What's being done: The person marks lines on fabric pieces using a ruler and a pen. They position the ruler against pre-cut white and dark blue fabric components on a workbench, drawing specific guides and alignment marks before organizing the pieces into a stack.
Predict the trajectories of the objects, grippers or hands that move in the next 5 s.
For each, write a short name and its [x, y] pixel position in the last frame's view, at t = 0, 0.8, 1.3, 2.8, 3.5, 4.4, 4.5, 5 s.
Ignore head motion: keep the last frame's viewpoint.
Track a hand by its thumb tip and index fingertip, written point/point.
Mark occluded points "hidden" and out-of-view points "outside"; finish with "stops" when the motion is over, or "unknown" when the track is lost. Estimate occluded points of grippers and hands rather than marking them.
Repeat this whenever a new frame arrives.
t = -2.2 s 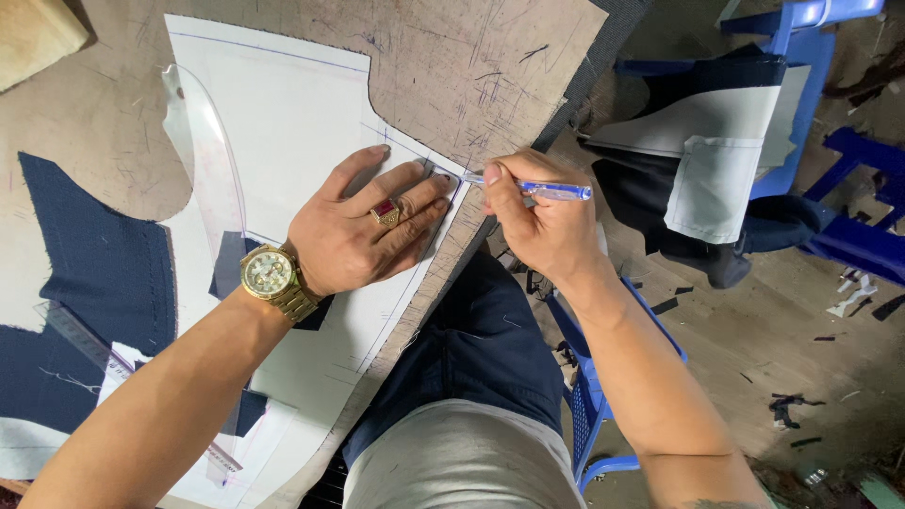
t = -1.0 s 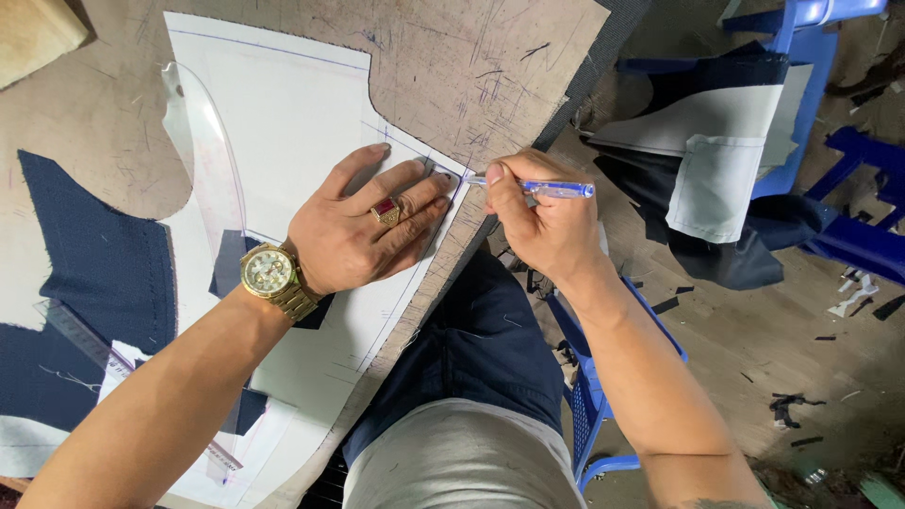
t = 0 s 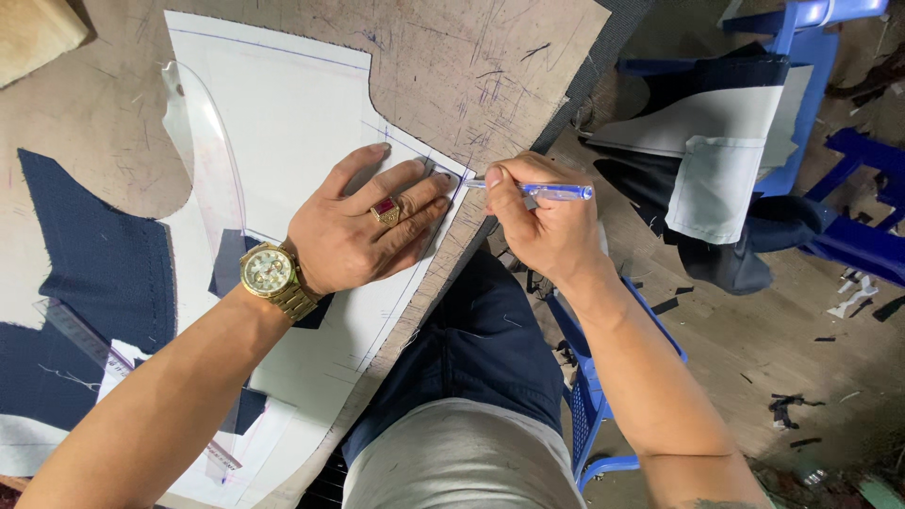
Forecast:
blue and clear ballpoint pen: [534, 188] [532, 185] [535, 192] [375, 161] [369, 172] [297, 484] [307, 485] [395, 385]
long clear plastic ruler: [124, 366] [124, 366] [124, 366] [124, 366] [149, 377] [146, 417] [229, 406] [338, 391]
short clear plastic ruler: hidden hidden hidden [129, 316] outside stops
left hand: [435, 231]/[450, 205] [433, 228]/[449, 204] [433, 230]/[448, 206] [96, 401]/[79, 396] [197, 423]/[183, 436] [160, 491]/[160, 476] [219, 475]/[212, 461] [309, 473]/[317, 452]
right hand: [493, 168]/[483, 191] [493, 163]/[479, 185] [493, 171]/[485, 192] [340, 176]/[340, 131] [330, 187]/[338, 149] [273, 494]/[272, 478] [282, 486]/[277, 480] [380, 377]/[376, 364]

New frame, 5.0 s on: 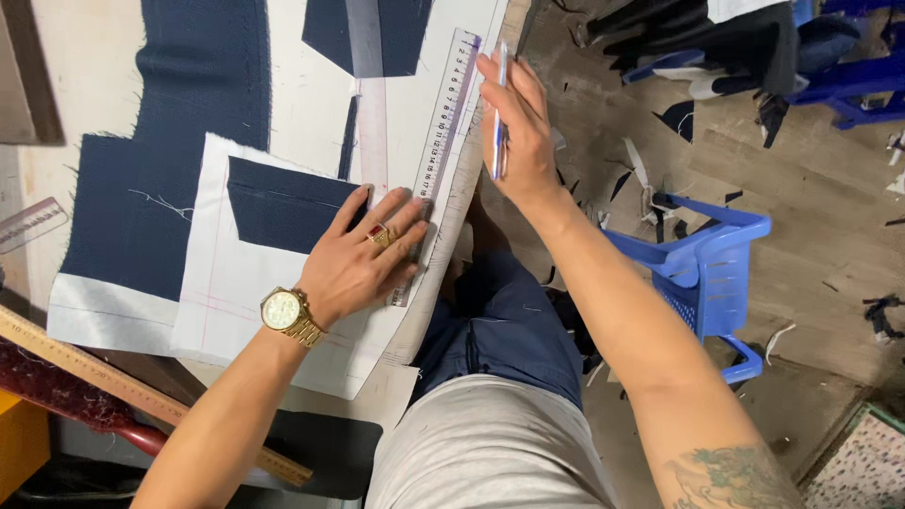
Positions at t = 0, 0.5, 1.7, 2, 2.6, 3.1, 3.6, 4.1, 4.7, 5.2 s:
left hand: [422, 261]/[427, 225] [419, 264]/[428, 222] [422, 264]/[429, 222] [422, 265]/[429, 221] [423, 264]/[430, 222] [423, 263]/[429, 223] [422, 263]/[428, 223] [420, 262]/[429, 224] [446, 187]/[455, 140] [440, 187]/[454, 137]

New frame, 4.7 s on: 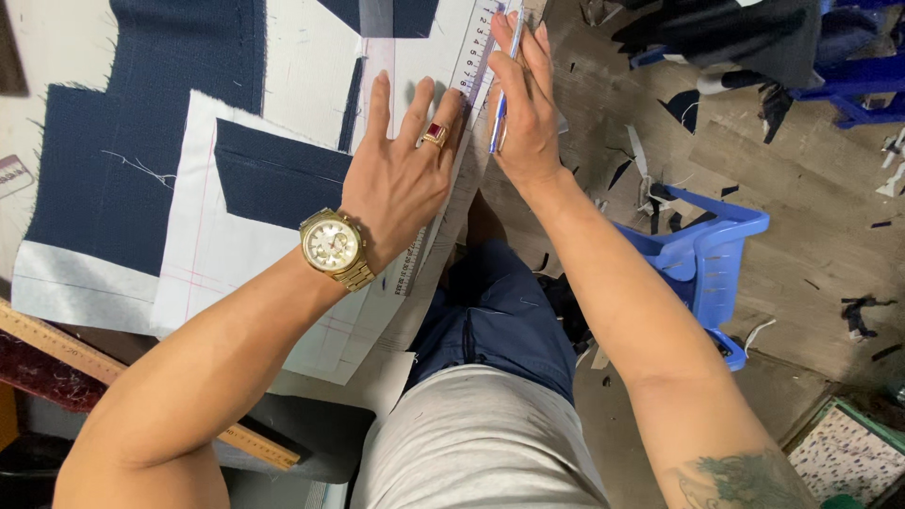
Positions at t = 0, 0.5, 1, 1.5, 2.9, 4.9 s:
blue and clear ballpoint pen: [506, 82] [506, 82] [507, 82] [545, 102] [479, 238] [465, 107]
long clear plastic ruler: [455, 141] [456, 141] [455, 141] [452, 145] [453, 143] [433, 149]
left hand: [455, 165]/[467, 114] [448, 164]/[466, 111] [448, 158]/[464, 111] [442, 180]/[467, 123] [443, 190]/[461, 136] unknown
right hand: [496, 76]/[487, 63] [496, 79]/[486, 63] [498, 76]/[485, 62] [523, 94]/[528, 56] [451, 225]/[451, 226] [449, 117]/[437, 114]

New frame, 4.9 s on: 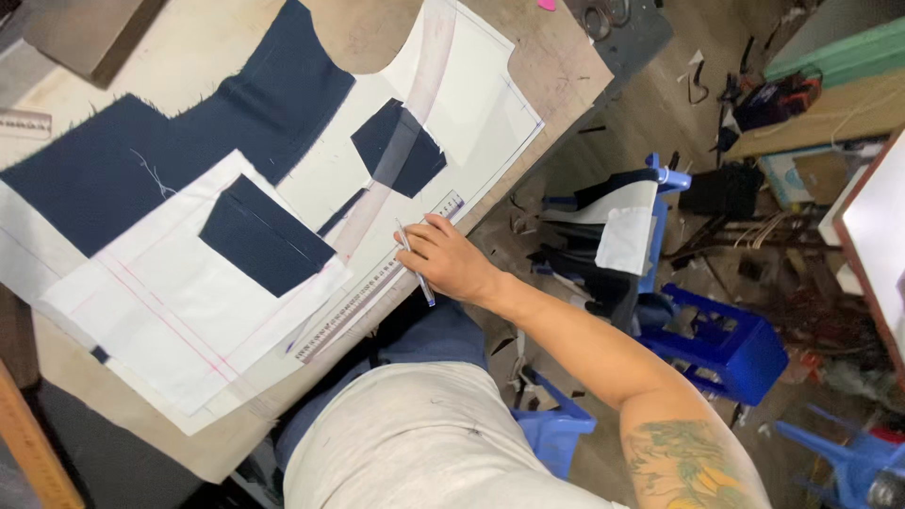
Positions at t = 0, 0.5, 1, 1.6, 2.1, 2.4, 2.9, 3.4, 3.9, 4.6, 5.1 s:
blue and clear ballpoint pen: [416, 263] [380, 171] [242, 357] [286, 188] [233, 243] [227, 293] [183, 345] [188, 341] outside outside outside
long clear plastic ruler: [379, 277] [295, 197] [218, 53] stops
white pocket fabric with dark blue facing: [198, 283] [198, 283] [213, 288] [253, 218] [249, 229] [232, 244] stops
right hand: [403, 264]/[396, 258] [365, 180]/[362, 178] [230, 371]/[220, 364] [268, 198]/[261, 187] [225, 250]/[205, 238] [214, 298]/[194, 289] [190, 339]/[163, 345] [187, 336]/[164, 338] outside outside outside

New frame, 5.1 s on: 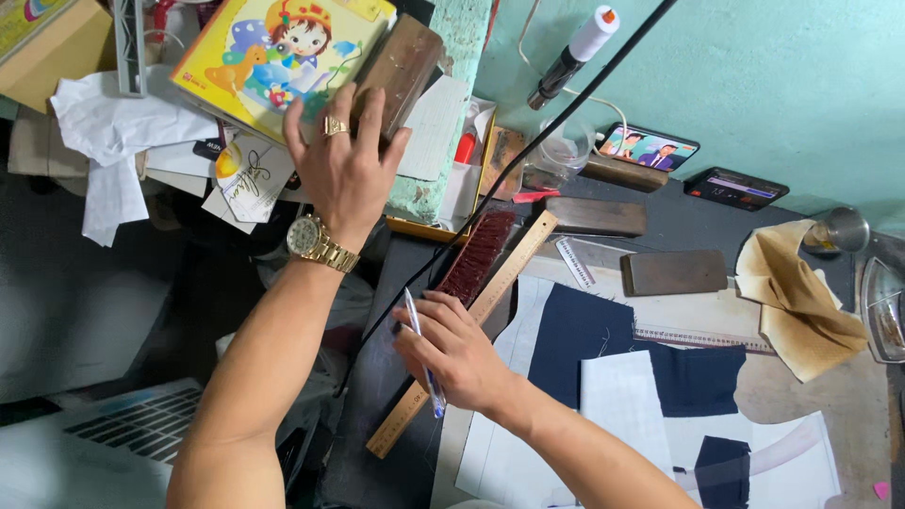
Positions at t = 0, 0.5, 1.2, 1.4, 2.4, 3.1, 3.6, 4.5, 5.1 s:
blue and clear ballpoint pen: [423, 351] [512, 387] [373, 231] [317, 155] [620, 471] outside outside [614, 501] hidden
yellow cartoon-cover notebook: [286, 59] [299, 81] [206, 17] [144, 22] hidden hidden hidden hidden hidden
curved card template, orange print and cream back: hidden hidden [281, 91] [292, 93] [501, 472] outside outside [543, 508] outside
left hand: [412, 124]/[380, 90] [194, 87]/[179, 64] outside outside [463, 450]/[472, 440] outside outside outside/[526, 505] outside
right hand: [399, 344]/[401, 334] [492, 373]/[490, 368] [361, 223]/[355, 215] [310, 140]/[316, 142] [583, 456]/[592, 469] outside outside [594, 504]/[589, 505] outside

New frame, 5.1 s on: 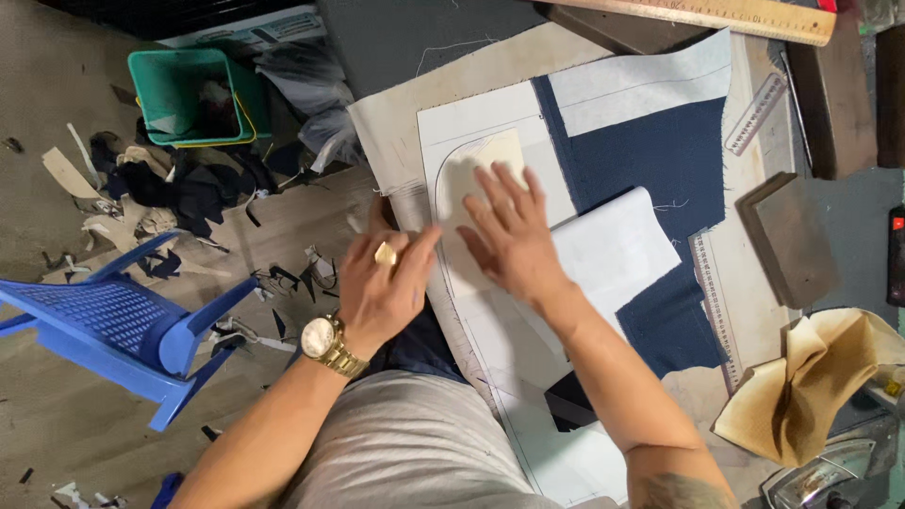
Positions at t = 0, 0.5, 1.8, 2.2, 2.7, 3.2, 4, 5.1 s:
left hand: [427, 261]/[440, 236] [425, 251]/[444, 225] [424, 256]/[446, 226] [424, 255]/[446, 225] [423, 253]/[435, 220] [432, 259]/[451, 228] stops
right hand: [454, 232]/[451, 192] [467, 214]/[477, 182] [469, 216]/[482, 182] stops

